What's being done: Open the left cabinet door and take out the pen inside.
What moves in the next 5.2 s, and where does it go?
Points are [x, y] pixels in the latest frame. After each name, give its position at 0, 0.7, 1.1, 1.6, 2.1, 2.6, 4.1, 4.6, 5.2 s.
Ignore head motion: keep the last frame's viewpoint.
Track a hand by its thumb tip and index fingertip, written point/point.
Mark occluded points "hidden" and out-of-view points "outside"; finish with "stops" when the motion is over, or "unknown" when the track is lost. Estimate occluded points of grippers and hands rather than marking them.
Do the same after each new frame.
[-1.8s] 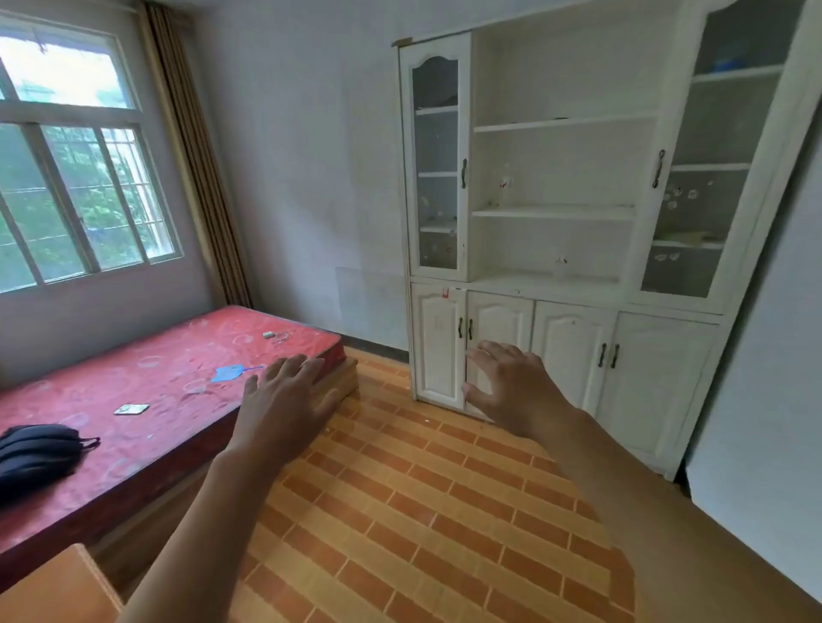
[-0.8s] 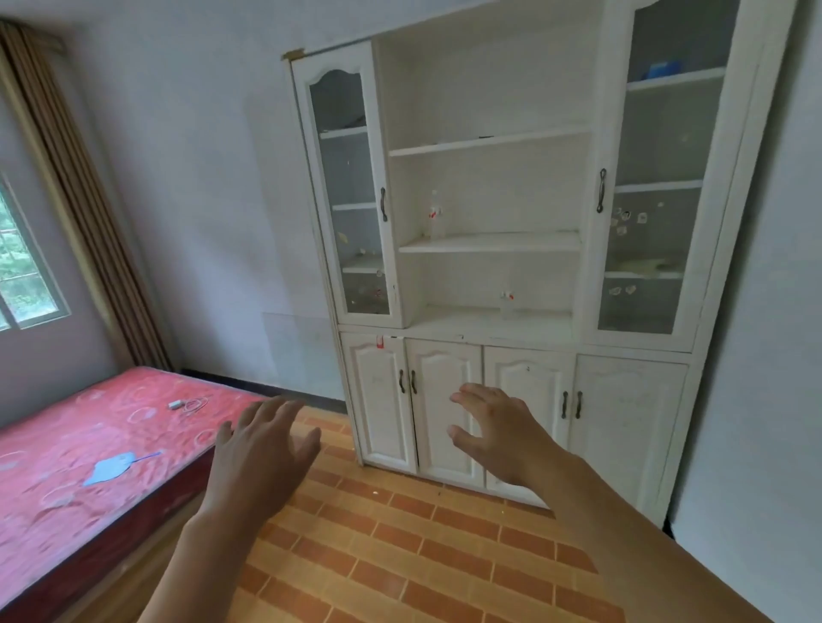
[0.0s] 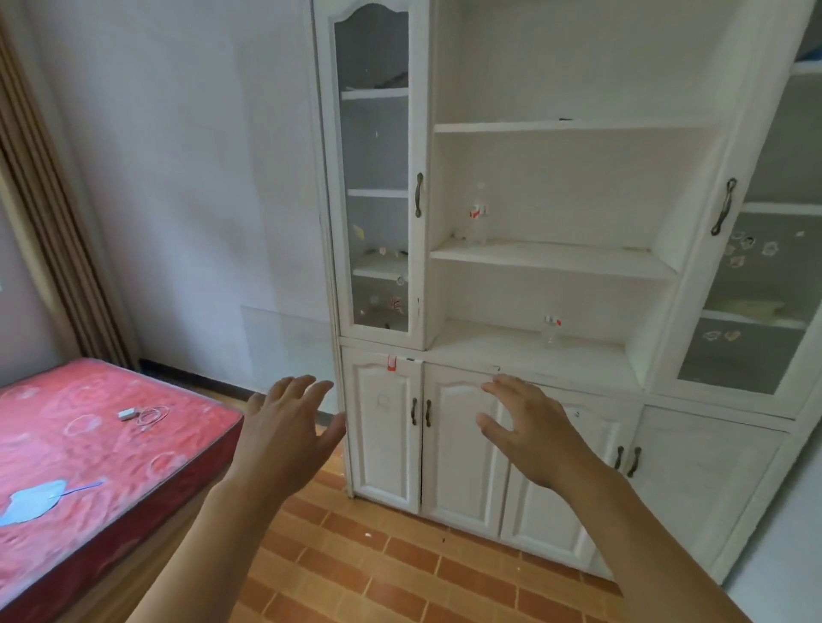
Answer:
white glass-paned cabinet door: [378, 173] [378, 173] [378, 173] [378, 173] [378, 173] [378, 173] [391, 199] [382, 195] [363, 188]
left hand: [347, 412]/[333, 383] [395, 333]/[381, 322] [420, 299]/[408, 291] [419, 272]/[413, 260] [405, 237]/[401, 225] [415, 220]/[408, 200] [413, 204]/[404, 180] [400, 205]/[392, 180] [372, 207]/[366, 181]
right hand: [480, 410]/[483, 379] [477, 331]/[480, 316] [487, 296]/[488, 284] [474, 275]/[476, 266] [441, 253]/[444, 242] [443, 251]/[444, 243] [443, 254]/[443, 242] [436, 242]/[436, 226] [390, 227]/[390, 188]

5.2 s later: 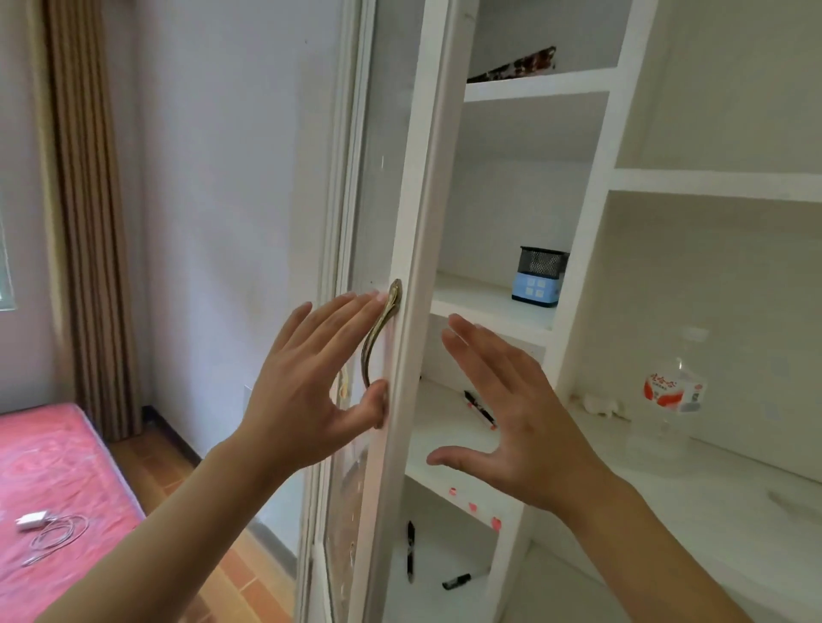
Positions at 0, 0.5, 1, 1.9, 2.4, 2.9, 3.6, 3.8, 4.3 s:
white glass-paned cabinet door: [383, 302] [322, 304] [277, 300] [237, 256] [261, 454] stops
left hand: [384, 377]/[381, 296] [272, 381]/[272, 308] [207, 436]/[189, 383] [70, 432]/[53, 376] [47, 463]/[51, 415] outside/[84, 607] outside/[242, 620] outside/[292, 600] [374, 588]/[372, 558]
right hand: [427, 449]/[453, 327] [305, 449]/[331, 319] [242, 434]/[264, 315] [171, 395]/[165, 315] [195, 422]/[198, 349] [277, 583]/[287, 521] outside/[370, 582] [388, 622]/[390, 579] [412, 600]/[423, 569]

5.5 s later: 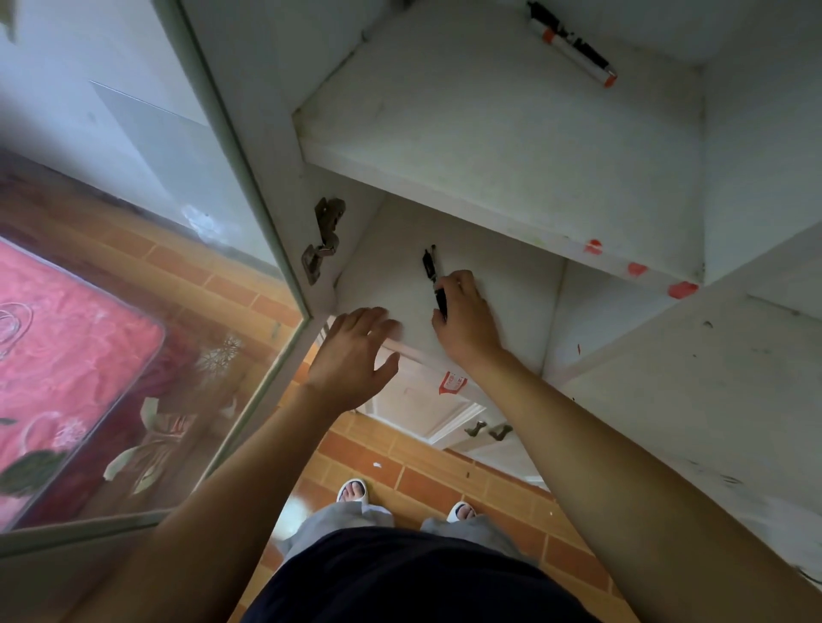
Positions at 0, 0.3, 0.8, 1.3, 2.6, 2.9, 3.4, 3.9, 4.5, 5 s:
bunch of pens: [437, 283] [436, 308] [462, 317] [475, 328] [528, 337] [498, 346] [531, 209] hidden hidden hidden
left hand: [394, 354]/[392, 328] [394, 349]/[390, 316] [422, 330]/[422, 296] [430, 335]/[414, 325] [436, 342]/[422, 332] [421, 335]/[404, 328] [433, 231]/[414, 209] [494, 122]/[479, 119] [469, 115]/[470, 97] [464, 109]/[465, 97]
right hand: [440, 313]/[441, 292] [461, 332]/[448, 310] [436, 337]/[452, 312] [452, 339]/[458, 330] [457, 345]/[456, 336] [437, 342]/[437, 327] [473, 233]/[465, 209] [508, 137]/[512, 113] [547, 35]/[572, 25] [570, 57]/[565, 51]

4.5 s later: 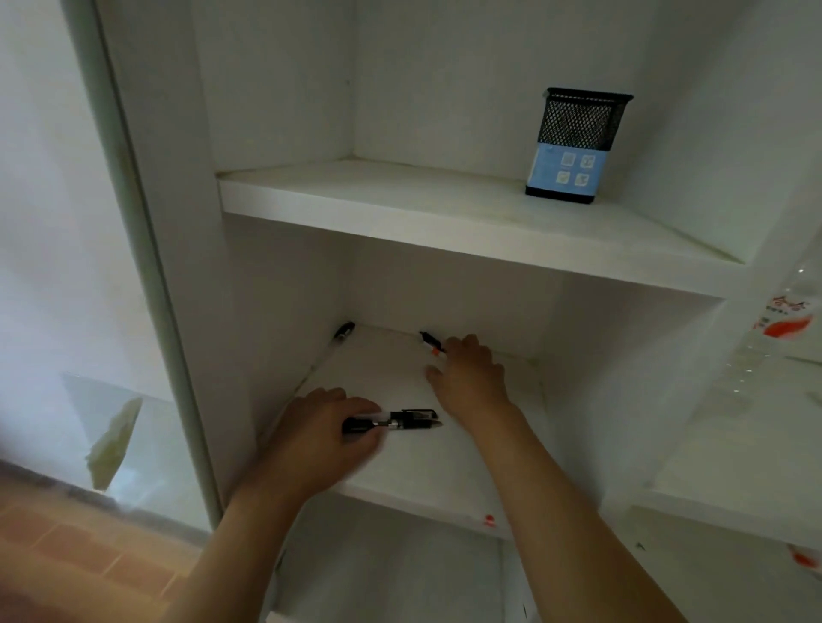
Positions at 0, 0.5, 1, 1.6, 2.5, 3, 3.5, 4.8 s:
bunch of pens: [390, 421] [387, 421] [388, 422] [382, 422] [383, 422] [389, 424] [384, 420] [407, 431]
left hand: [383, 426]/[384, 410] [379, 424]/[380, 411] [380, 426]/[381, 411] [378, 422]/[379, 412] [377, 431]/[380, 418] [386, 431]/[378, 418] [384, 433]/[378, 402] [407, 438]/[386, 433]
right hand: [429, 362]/[444, 351] [450, 364]/[447, 357] [385, 374]/[382, 364] [358, 348]/[335, 343] [410, 388]/[406, 382] [409, 421]/[400, 399] [415, 443]/[398, 412] [430, 453]/[424, 440]

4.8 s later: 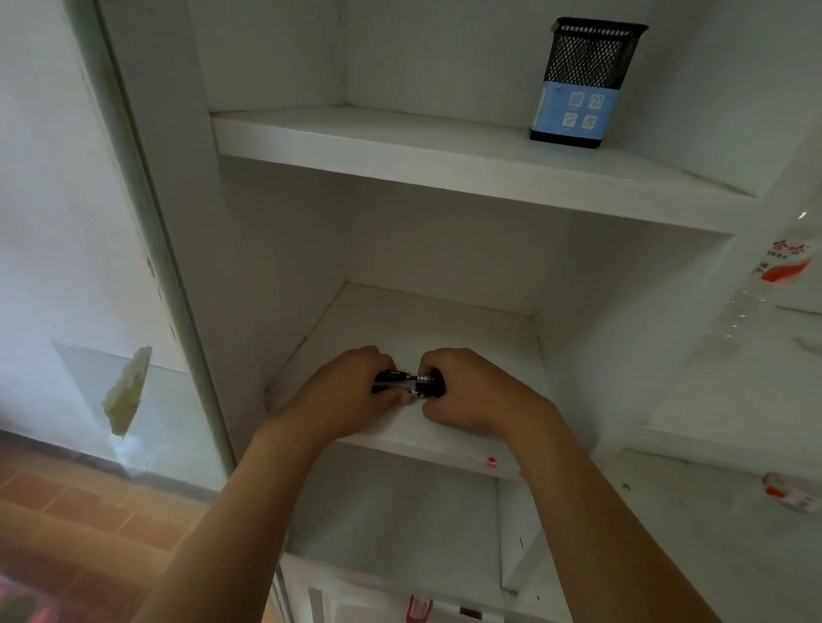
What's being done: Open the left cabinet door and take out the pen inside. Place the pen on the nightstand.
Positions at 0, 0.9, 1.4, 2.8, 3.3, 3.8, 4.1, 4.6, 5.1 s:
bunch of pens: [410, 384] [437, 492] outside hidden hidden hidden hidden hidden hidden
left hand: [410, 391]/[390, 386] [461, 522]/[429, 512] outside unknown
right hand: [433, 404]/[427, 392] [446, 526]/[454, 511] outside unknown

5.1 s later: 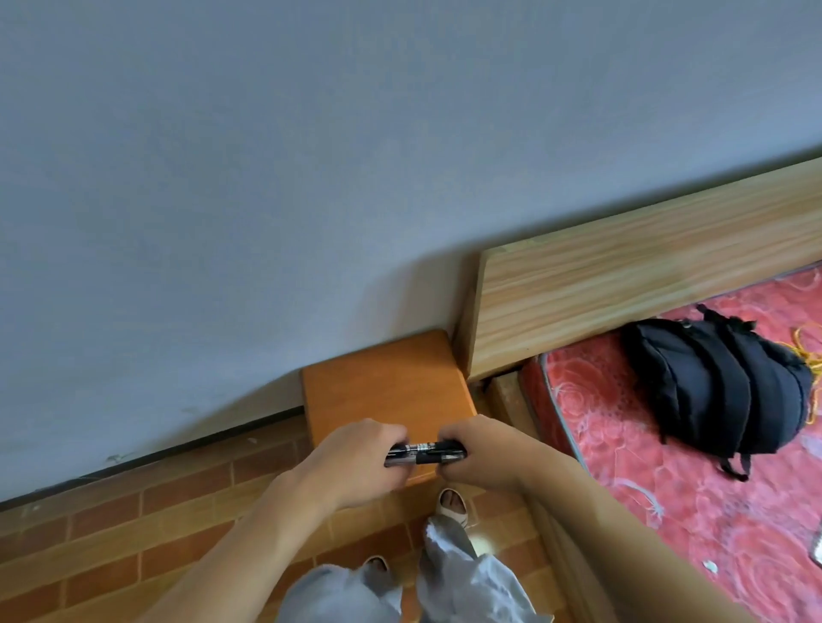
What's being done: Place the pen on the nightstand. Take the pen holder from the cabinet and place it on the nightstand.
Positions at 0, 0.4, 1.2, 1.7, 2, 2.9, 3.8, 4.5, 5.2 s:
bunch of pens: [424, 453] [443, 411] [430, 398] [432, 394] [430, 391] [429, 399] [431, 407] stops
left hand: [411, 464]/[396, 467] [432, 415]/[422, 416] [420, 392]/[422, 389] [422, 384]/[428, 378] [420, 388]/[432, 369] [418, 400]/[429, 376] [419, 393]/[423, 366] [433, 362]/[429, 334] [547, 429]/[563, 380]
right hand: [442, 467]/[450, 465] [460, 419]/[464, 417] [437, 402]/[441, 402] [434, 400]/[444, 392] [428, 401]/[442, 393] [427, 408]/[441, 396] [441, 401]/[458, 384] [489, 389]/[505, 366] [653, 557]/[704, 535]

